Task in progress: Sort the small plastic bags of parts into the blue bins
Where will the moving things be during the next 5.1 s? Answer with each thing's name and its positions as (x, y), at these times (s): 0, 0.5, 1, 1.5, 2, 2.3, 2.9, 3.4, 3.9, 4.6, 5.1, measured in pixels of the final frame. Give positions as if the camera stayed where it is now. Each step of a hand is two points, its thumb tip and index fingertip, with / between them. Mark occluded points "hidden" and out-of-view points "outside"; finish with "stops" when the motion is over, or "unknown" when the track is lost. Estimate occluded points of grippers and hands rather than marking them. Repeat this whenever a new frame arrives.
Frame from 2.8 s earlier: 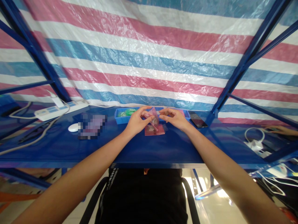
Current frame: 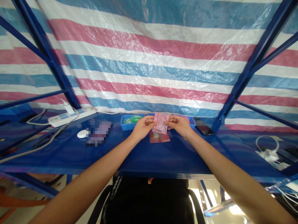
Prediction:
pink plastic bag of parts: (161, 123) (160, 123) (160, 124) (160, 123) (158, 124) (158, 124) (160, 125) (164, 118) (182, 116) (177, 118) (175, 118)
left hand: (158, 124)/(155, 119) (158, 123)/(155, 119) (158, 124)/(156, 120) (158, 125)/(156, 119) (163, 130)/(162, 124) (158, 124)/(158, 120) (161, 126)/(160, 119) (158, 123)/(154, 115) (158, 123)/(156, 116) (164, 141)/(163, 133) (162, 139)/(162, 131)
right hand: (165, 124)/(167, 121) (164, 123)/(166, 122) (164, 123)/(165, 123) (164, 123)/(165, 122) (163, 123)/(161, 122) (166, 119)/(166, 116) (165, 124)/(164, 117) (170, 118)/(171, 114) (188, 113)/(187, 110) (178, 118)/(178, 120) (176, 119)/(175, 122)

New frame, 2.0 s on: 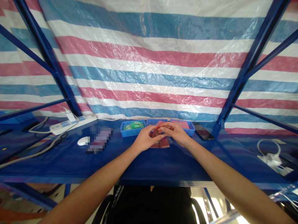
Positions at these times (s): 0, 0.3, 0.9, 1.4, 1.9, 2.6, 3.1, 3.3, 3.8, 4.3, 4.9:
pink plastic bag of parts: (158, 130) (158, 130) (159, 132) (163, 124) (181, 121) (176, 123) (174, 124) (175, 125) (183, 126) hidden hidden
pink plastic bag of parts: (161, 144) (161, 144) (161, 144) (161, 144) (161, 144) (160, 143) (160, 143) (159, 142) (158, 135) (161, 137) (162, 138)
left hand: (163, 136)/(162, 130) (157, 130)/(158, 126) (161, 132)/(159, 125) (158, 129)/(154, 121) (158, 129)/(155, 122) (164, 147)/(163, 139) (162, 145)/(162, 137) (160, 142)/(162, 134) (162, 135)/(160, 124) (161, 134)/(159, 126) (162, 134)/(159, 132)
right hand: (162, 129)/(161, 128) (165, 125)/(165, 122) (164, 130)/(163, 123) (169, 124)/(170, 120) (187, 118)/(186, 116) (178, 123)/(178, 125) (175, 125)/(174, 127) (174, 124)/(172, 123) (164, 134)/(163, 127) (166, 131)/(165, 127) (166, 131)/(165, 124)

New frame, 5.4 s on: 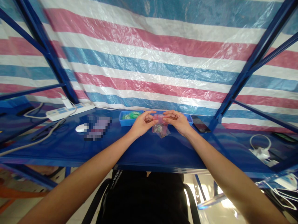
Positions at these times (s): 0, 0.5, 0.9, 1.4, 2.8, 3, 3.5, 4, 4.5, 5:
pink plastic bag of parts: (160, 126) (160, 126) (162, 124) (163, 121) (174, 107) (164, 113) (160, 117) (180, 108) (173, 110) (171, 107)
left hand: (158, 122)/(156, 115) (159, 121)/(157, 120) (160, 122)/(158, 117) (157, 120)/(155, 114) (160, 122)/(158, 116) (162, 126)/(161, 119) (156, 121)/(159, 117) (164, 135)/(167, 126) (163, 137)/(167, 131) (159, 133)/(164, 131)
right hand: (165, 120)/(164, 115) (163, 122)/(164, 119) (164, 122)/(164, 120) (165, 118)/(166, 119) (176, 109)/(179, 109) (169, 116)/(170, 115) (170, 115)/(166, 109) (184, 104)/(181, 109) (181, 111)/(182, 116) (181, 111)/(183, 111)

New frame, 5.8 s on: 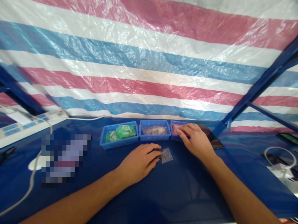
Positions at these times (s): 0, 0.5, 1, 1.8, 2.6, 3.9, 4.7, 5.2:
pink plastic bag of parts: (177, 129) (185, 146) stops
small clear plastic bag: (159, 157) (153, 150) (156, 148) (152, 142) (156, 143) (155, 143) (154, 141) (150, 141)
left hand: (157, 160)/(164, 156) (153, 151)/(161, 147) (157, 149)/(156, 131) (155, 146)/(151, 135) (154, 148)/(155, 138) (154, 148)/(154, 136) (150, 144)/(150, 143) (148, 141)/(147, 135)
right hand: (180, 132)/(178, 132) (177, 137)/(174, 135) (160, 151)/(157, 143) (155, 143)/(154, 144) (160, 146)/(157, 143) (156, 150)/(157, 142) (157, 150)/(158, 147) (160, 150)/(158, 146)

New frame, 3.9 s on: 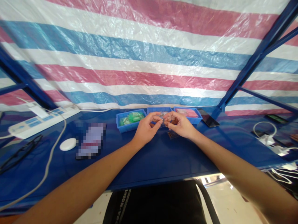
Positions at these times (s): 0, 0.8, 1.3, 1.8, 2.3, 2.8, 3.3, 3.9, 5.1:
left hand: (163, 123)/(162, 115) (160, 118)/(159, 118) (158, 116)/(156, 114) (163, 120)/(163, 116) (162, 118)/(162, 118) (164, 122)/(162, 118) (165, 124)/(163, 120) (164, 120)/(163, 119) (165, 121)/(164, 119)
right hand: (165, 124)/(165, 119) (165, 126)/(165, 124) (166, 127)/(164, 125) (168, 128)/(165, 127) (171, 127)/(169, 128) (172, 130)/(171, 129) (170, 125)/(169, 124) (167, 122)/(167, 120) (170, 119)/(168, 118)

